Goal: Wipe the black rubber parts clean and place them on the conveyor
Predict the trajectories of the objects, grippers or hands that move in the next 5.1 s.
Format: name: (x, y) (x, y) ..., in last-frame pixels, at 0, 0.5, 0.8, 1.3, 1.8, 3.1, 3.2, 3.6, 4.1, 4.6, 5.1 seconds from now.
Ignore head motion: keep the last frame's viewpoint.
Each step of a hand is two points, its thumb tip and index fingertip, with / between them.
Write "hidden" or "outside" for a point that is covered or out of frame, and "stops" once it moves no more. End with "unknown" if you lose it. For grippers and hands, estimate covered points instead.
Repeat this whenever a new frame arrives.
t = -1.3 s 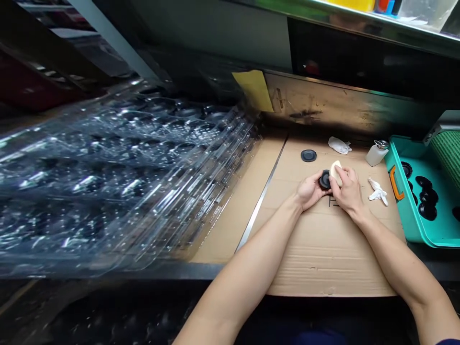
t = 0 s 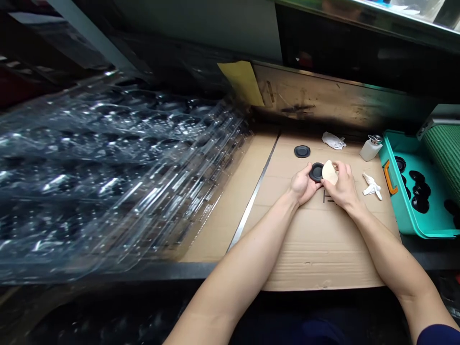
black round rubber part: (316, 172) (318, 172) (316, 174) (321, 175) (319, 173) (312, 171) (313, 171) (311, 167) (316, 178) (323, 186) (325, 190)
cream half-round sponge: (329, 172) (319, 184) (320, 173) (326, 162) (329, 163) (328, 175) (327, 174) (318, 173) (332, 186) stops
small twisted white cloth: (372, 187) (372, 187) (372, 187) (372, 187) (372, 187) (372, 187) (372, 187) (372, 187) (346, 182) (328, 179) (333, 199)
left hand: (311, 163)/(324, 162) (314, 165)/(326, 165) (313, 165)/(323, 166) (315, 166)/(326, 167) (314, 166)/(324, 166) (303, 162)/(314, 160) (305, 162)/(317, 159) (300, 159)/(319, 160) (312, 159)/(324, 171) (323, 164)/(329, 188) (328, 171)/(328, 194)
right hand: (324, 179)/(331, 162) (320, 177)/(320, 178) (324, 173)/(324, 170) (325, 169)/(331, 168) (325, 172)/(333, 169) (327, 177)/(330, 175) (327, 176)/(330, 176) (329, 175)/(333, 176) (343, 171)/(341, 175) (329, 179)/(328, 184) (329, 183)/(331, 189)

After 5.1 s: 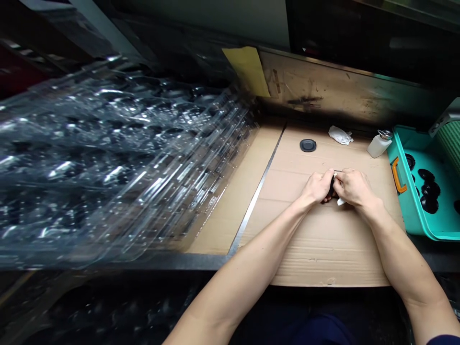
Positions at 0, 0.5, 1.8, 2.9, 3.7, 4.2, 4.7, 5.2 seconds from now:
black round rubber part: (331, 186) (331, 189) (326, 179) (324, 166) (328, 174) (330, 181) (328, 178) (330, 182)
small twisted white cloth: (339, 196) (340, 197) (339, 187) (365, 165) (351, 165) (339, 176) stops
left hand: (334, 167)/(334, 190) (334, 169)/(333, 192) (321, 163)/(333, 178) (338, 172)/(320, 150) (328, 156)/(333, 160) (327, 158)/(337, 178) (323, 157)/(334, 174) (328, 161)/(337, 180)
right hand: (335, 179)/(336, 185) (336, 180)/(336, 186) (341, 173)/(340, 180) (368, 149)/(365, 150) (349, 158)/(351, 162) (336, 173)/(334, 175) (341, 172)/(337, 174) (337, 172)/(333, 173)

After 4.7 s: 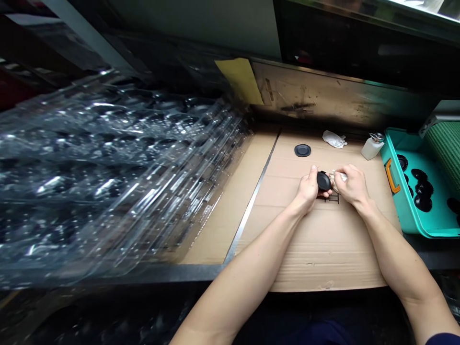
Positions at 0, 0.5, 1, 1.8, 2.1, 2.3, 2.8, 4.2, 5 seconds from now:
black round rubber part: (323, 181) (326, 185) (326, 186) (319, 175) (323, 172) (323, 172) (310, 181) hidden hidden
black round rubber part: hidden hidden hidden hidden hidden hidden hidden (450, 146) (320, 170)
cream half-round sponge: (344, 187) (344, 187) (344, 187) (344, 187) (344, 187) (344, 187) (344, 187) (344, 187) (332, 168)
small twisted white cloth: (339, 177) (336, 179) (332, 178) (362, 172) (363, 171) (364, 171) (362, 171) hidden (368, 180)
left hand: (318, 161)/(330, 177) (322, 164)/(332, 183) (325, 167)/(332, 189) (321, 163)/(320, 168) (334, 180)/(322, 160) (335, 179)/(325, 161) (321, 188)/(312, 170) outside/(448, 140) (314, 161)/(328, 158)
right hand: (336, 174)/(333, 177) (331, 174)/(329, 176) (331, 178)/(329, 180) (361, 169)/(359, 170) stops

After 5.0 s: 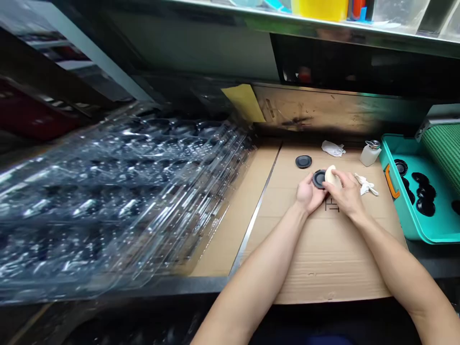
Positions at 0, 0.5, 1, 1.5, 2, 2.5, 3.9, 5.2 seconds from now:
black round rubber part: (320, 179) (328, 177) (328, 177) (325, 180) (328, 179) (324, 183) (311, 179) (330, 193)
cream half-round sponge: (331, 176) (322, 181) (323, 181) (335, 181) (328, 189) (328, 183) (333, 194) hidden
small twisted white cloth: (366, 185) (366, 185) (366, 185) (366, 185) (366, 185) (366, 185) (366, 185) (331, 185)
left hand: (313, 171)/(327, 167) (320, 172)/(330, 166) (320, 173)/(330, 167) (319, 171)/(330, 167) (322, 172)/(333, 170) (320, 172)/(332, 168) (298, 169)/(323, 173) (329, 170)/(336, 198)
right hand: (327, 182)/(332, 172) (322, 181)/(322, 173) (325, 181)/(325, 174) (330, 185)/(335, 177) (331, 180)/(331, 181) (334, 176)/(337, 176) (340, 180)/(341, 185) (334, 186)/(335, 191)

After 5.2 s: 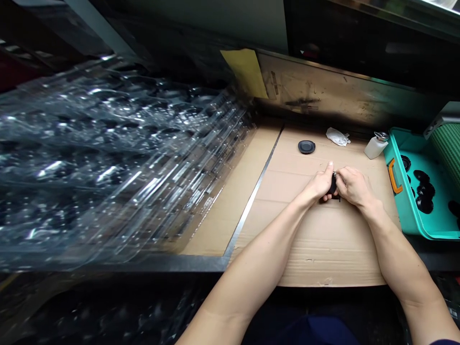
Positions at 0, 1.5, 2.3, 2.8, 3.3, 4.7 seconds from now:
black round rubber part: (333, 183) (336, 187) (325, 177) (320, 172) (329, 175) hidden
small twisted white cloth: (336, 174) hidden (353, 173) (357, 170) (362, 167) hidden
left hand: (334, 159)/(339, 188) (341, 165)/(339, 192) (320, 163)/(336, 177) (314, 164)/(332, 169) (321, 158)/(340, 173) unknown
right hand: (338, 176)/(338, 182) (341, 180)/(339, 185) (347, 174)/(344, 175) (354, 170)/(351, 170) (357, 166)/(355, 168) (339, 173)/(337, 174)

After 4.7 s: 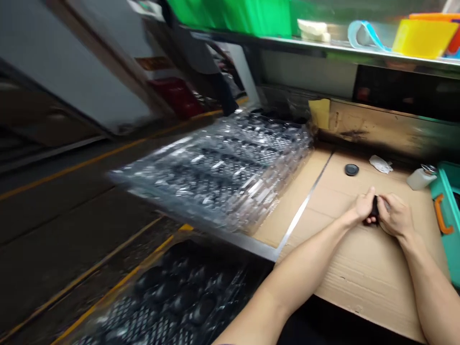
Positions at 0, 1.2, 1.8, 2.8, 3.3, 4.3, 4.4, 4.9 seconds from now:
black round rubber part: hidden (376, 211) (372, 209) (369, 195) (366, 196) (360, 189) stops
cream half-round sponge: (395, 226) (395, 226) (395, 226) (377, 195) (386, 194) (379, 207) stops
small twisted white cloth: hidden hidden (390, 205) (420, 221) (420, 221) (420, 221) (420, 221) (410, 220)
right hand: (380, 199)/(376, 199) (381, 205)/(379, 210) (382, 203)/(378, 204) (370, 201)/(372, 196) (378, 200)/(379, 197) (395, 203)/(400, 200) (397, 202)/(401, 198) (403, 207)/(401, 204)

